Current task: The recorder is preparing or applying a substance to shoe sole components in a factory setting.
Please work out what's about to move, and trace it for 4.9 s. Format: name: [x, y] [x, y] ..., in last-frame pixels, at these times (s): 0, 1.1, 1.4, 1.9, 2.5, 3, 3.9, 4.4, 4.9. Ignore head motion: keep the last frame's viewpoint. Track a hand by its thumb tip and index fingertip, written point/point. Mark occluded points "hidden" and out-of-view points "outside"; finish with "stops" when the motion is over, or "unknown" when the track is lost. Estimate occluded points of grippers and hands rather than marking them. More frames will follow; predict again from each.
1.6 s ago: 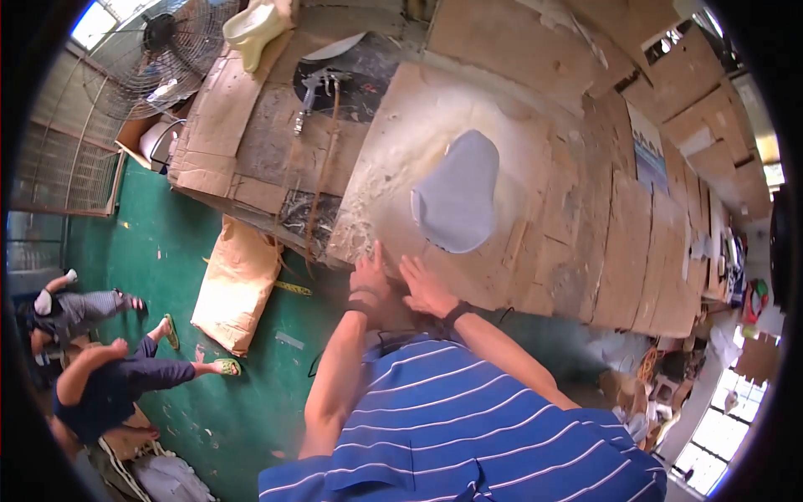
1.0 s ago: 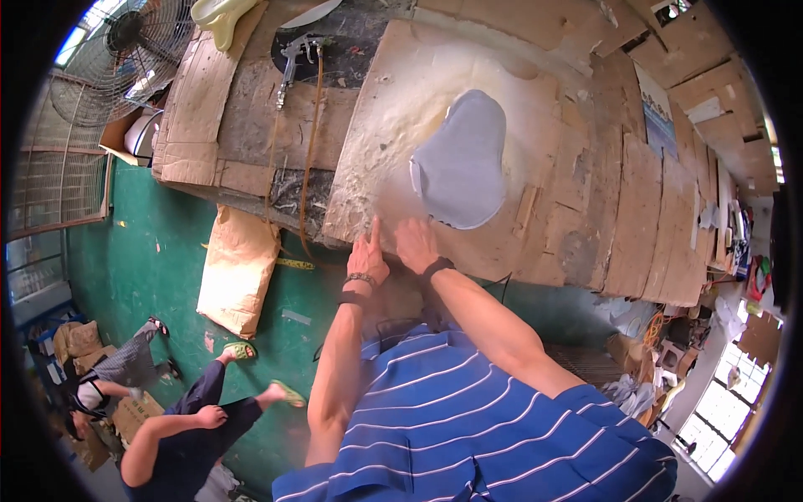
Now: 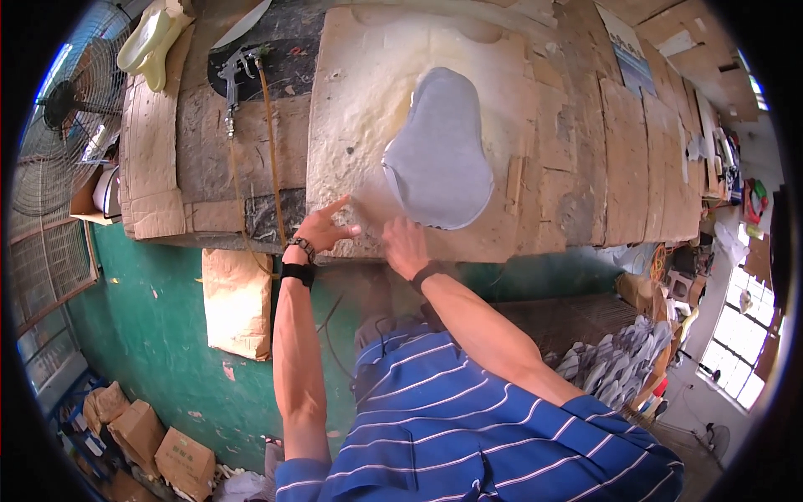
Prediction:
left hand: [362, 236]/[343, 196] [338, 223]/[333, 198] [294, 237]/[332, 236] [334, 211]/[314, 207] [314, 223]/[300, 213] [320, 199]/[312, 192] [339, 214]/[316, 207] [328, 232]/[315, 224] [345, 216]/[338, 237]

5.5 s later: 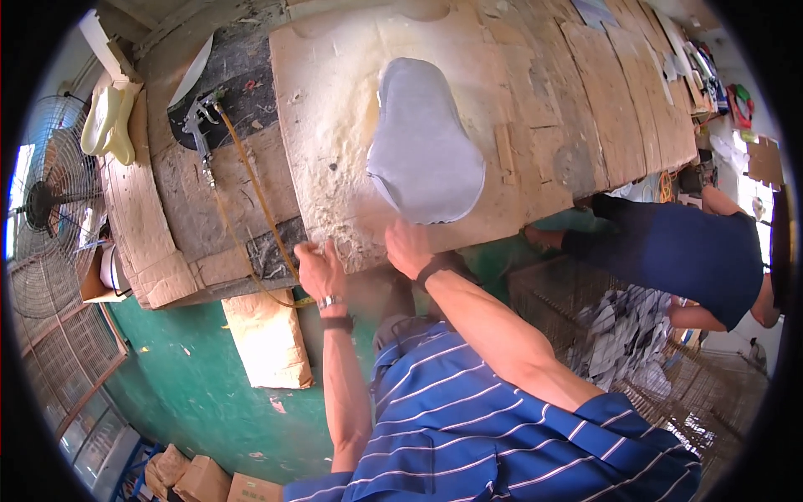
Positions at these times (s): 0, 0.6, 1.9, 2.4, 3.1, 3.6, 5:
left hand: [331, 240]/[315, 249] [320, 234]/[306, 227] [337, 248]/[325, 232] [340, 255]/[327, 232] unknown

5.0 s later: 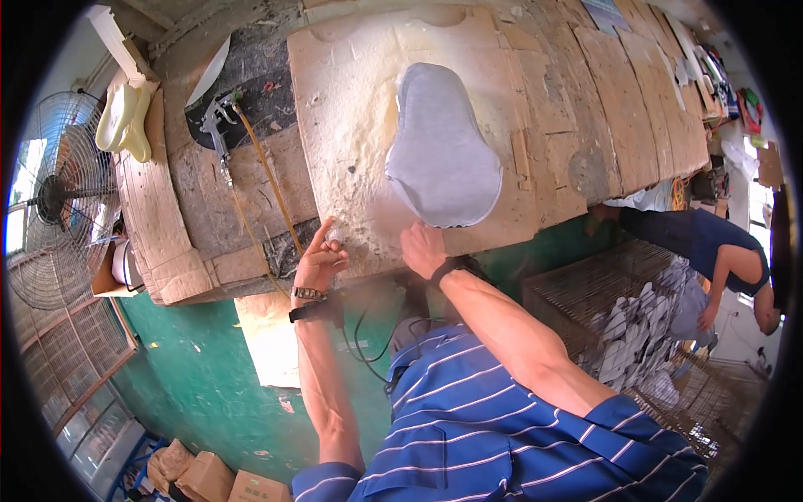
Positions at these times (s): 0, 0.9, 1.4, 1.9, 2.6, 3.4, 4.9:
left hand: [337, 255]/[331, 220] [375, 240]/[351, 216] [349, 232]/[351, 218] [330, 233]/[357, 248] [348, 235]/[349, 263] [349, 241]/[345, 269] [354, 239]/[357, 268]

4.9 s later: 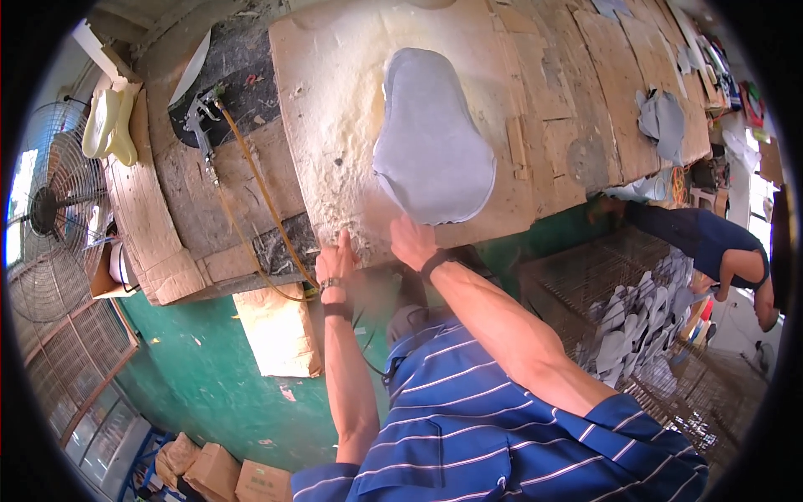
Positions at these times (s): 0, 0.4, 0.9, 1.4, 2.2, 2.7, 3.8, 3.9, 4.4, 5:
left hand: [344, 232]/[349, 262] [346, 221]/[360, 250] [348, 243]/[355, 271] [342, 221]/[340, 243] [355, 230]/[350, 245] [362, 233]/[353, 252] [283, 353]/[354, 301] [283, 348]/[358, 299] [333, 322]/[413, 271] [383, 257]/[376, 235]
right hand: [398, 236]/[401, 235] [405, 237]/[407, 234] [400, 239]/[403, 238] [399, 238]/[401, 237] [397, 231]/[398, 233] [397, 228]/[400, 230] [436, 274]/[432, 263] [441, 277]/[436, 266] [485, 270]/[483, 261] [506, 210]/[506, 199]

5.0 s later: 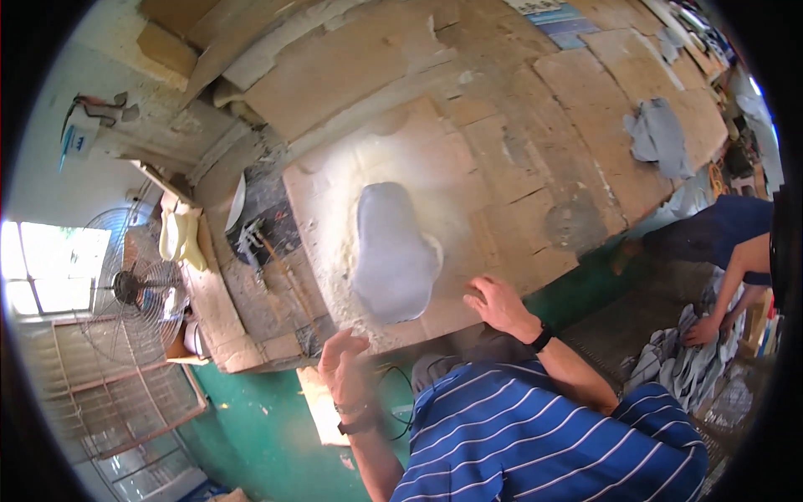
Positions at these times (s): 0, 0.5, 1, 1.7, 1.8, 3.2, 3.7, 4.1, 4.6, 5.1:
left hand: [349, 347]/[349, 333] [328, 318]/[317, 310] [333, 291]/[314, 291] [346, 251]/[327, 251] [346, 251]/[327, 251] [267, 340]/[312, 294] [321, 353]/[352, 302] [400, 306]/[412, 289] [439, 228]/[430, 212] [442, 211]/[431, 192]
right hand: [465, 300]/[469, 289] [396, 326]/[379, 285] [402, 315]/[377, 278] [406, 306]/[379, 277] [406, 306]/[379, 278] [396, 318]/[377, 277] [418, 334]/[413, 313] [446, 300]/[445, 297] [508, 308]/[517, 300] [528, 308]/[536, 302]

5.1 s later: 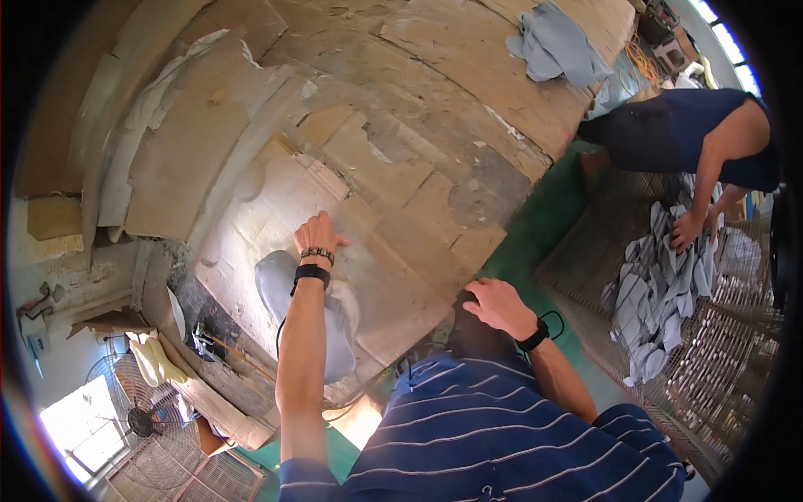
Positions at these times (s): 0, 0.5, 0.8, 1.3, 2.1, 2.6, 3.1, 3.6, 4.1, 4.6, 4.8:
left hand: [344, 240]/[324, 227] [341, 243]/[325, 231] [337, 255]/[318, 241] [331, 232]/[311, 218] [339, 223]/[361, 251] [288, 276]/[345, 233] [274, 339]/[323, 265] [288, 355]/[343, 285] [310, 359]/[337, 291] [306, 359]/[327, 293] [294, 374]/[316, 298]
right hand: [466, 306]/[473, 296] [389, 295]/[377, 266] [389, 292]/[381, 263] [389, 291]/[379, 265] [387, 293]/[379, 265] [398, 293]/[380, 265] [368, 281]/[361, 264] [353, 310]/[353, 309] [335, 381]/[324, 372] [333, 367]/[336, 364] [336, 369]/[335, 365]

